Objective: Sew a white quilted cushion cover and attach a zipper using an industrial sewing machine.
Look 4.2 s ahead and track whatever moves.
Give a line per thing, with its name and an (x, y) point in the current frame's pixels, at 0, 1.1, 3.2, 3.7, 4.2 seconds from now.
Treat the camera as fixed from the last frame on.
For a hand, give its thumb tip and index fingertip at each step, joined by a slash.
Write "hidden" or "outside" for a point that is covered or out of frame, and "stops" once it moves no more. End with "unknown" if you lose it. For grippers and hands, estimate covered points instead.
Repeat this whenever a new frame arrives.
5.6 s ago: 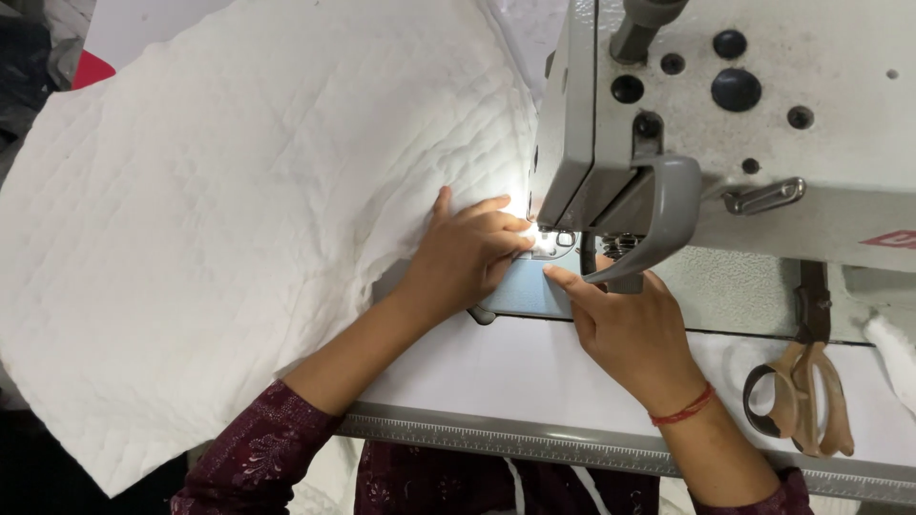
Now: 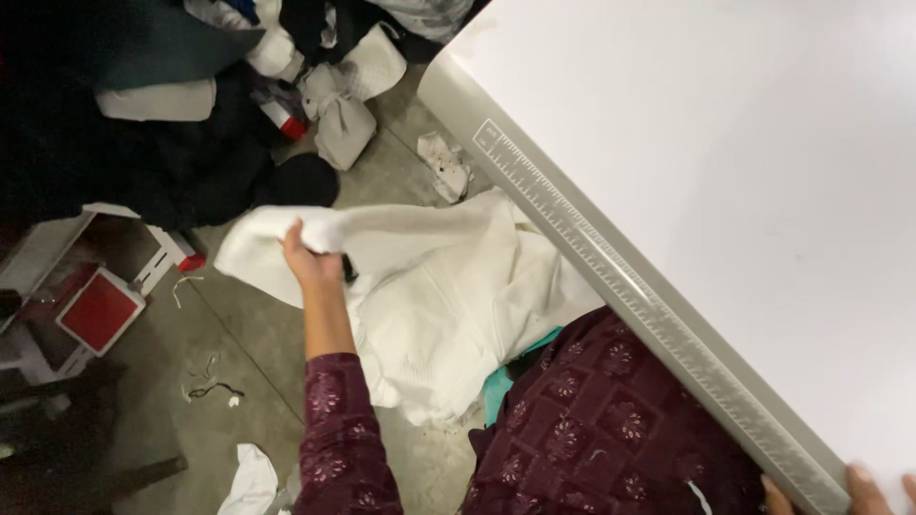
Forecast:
white quilted cushion cover: (358, 243) outside (789, 122) (774, 123) (853, 113)
left hand: (300, 223)/(294, 211) (777, 206)/(834, 155) outside outside (859, 161)/(869, 162)
right hand: (808, 475)/(875, 460) (801, 461)/(866, 425) unknown

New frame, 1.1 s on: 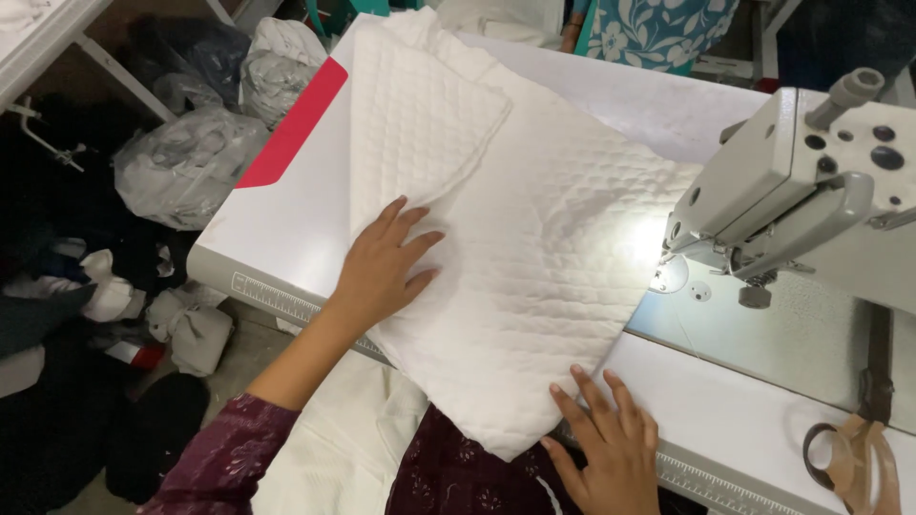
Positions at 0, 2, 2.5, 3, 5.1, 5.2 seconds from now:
white quilted cushion cover: (501, 236) (444, 220) (441, 222) (426, 216) (392, 217) (366, 227)
left hand: (435, 277)/(439, 238) (381, 151)/(369, 133) (373, 132)/(371, 133) (445, 238)/(453, 236) (326, 301)/(331, 288) (305, 300)/(304, 289)

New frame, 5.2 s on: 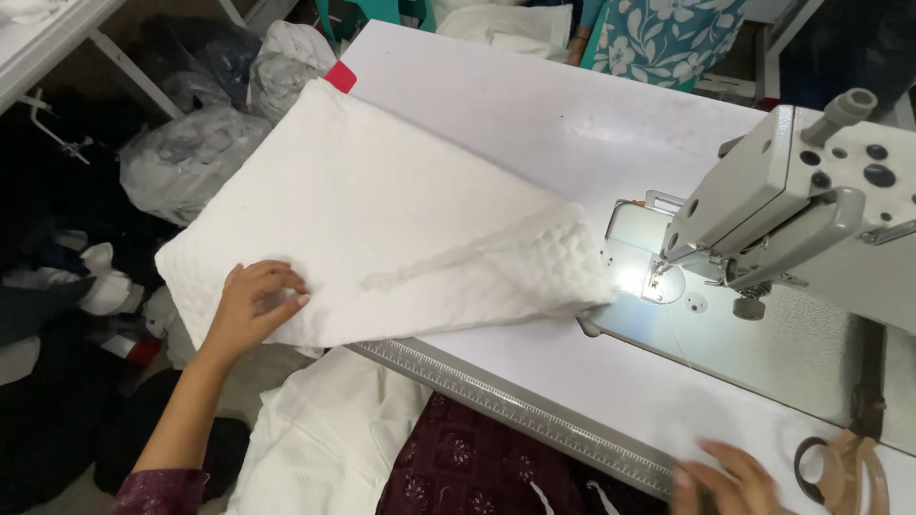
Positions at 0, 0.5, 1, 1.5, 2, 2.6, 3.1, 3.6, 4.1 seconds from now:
white quilted cushion cover: (372, 229) (369, 234) (383, 225) (403, 227) (420, 228) (427, 221) (425, 217) (430, 215) (412, 215)
left hand: (309, 300)/(308, 289) (362, 262)/(341, 210) (586, 119)/(598, 113) (347, 210)/(316, 173) (393, 196)/(376, 154) (618, 366)/(610, 348) (570, 327)/(570, 317) (481, 236)/(487, 226) (460, 262)/(471, 240)
right hand: (668, 458)/(673, 446) (475, 375)/(484, 329) (494, 391)/(500, 361) (494, 390)/(502, 372) (587, 441)/(594, 425) (674, 452)/(679, 450) (659, 441)/(665, 438) (569, 408)/(580, 377) (537, 326)/(536, 302)

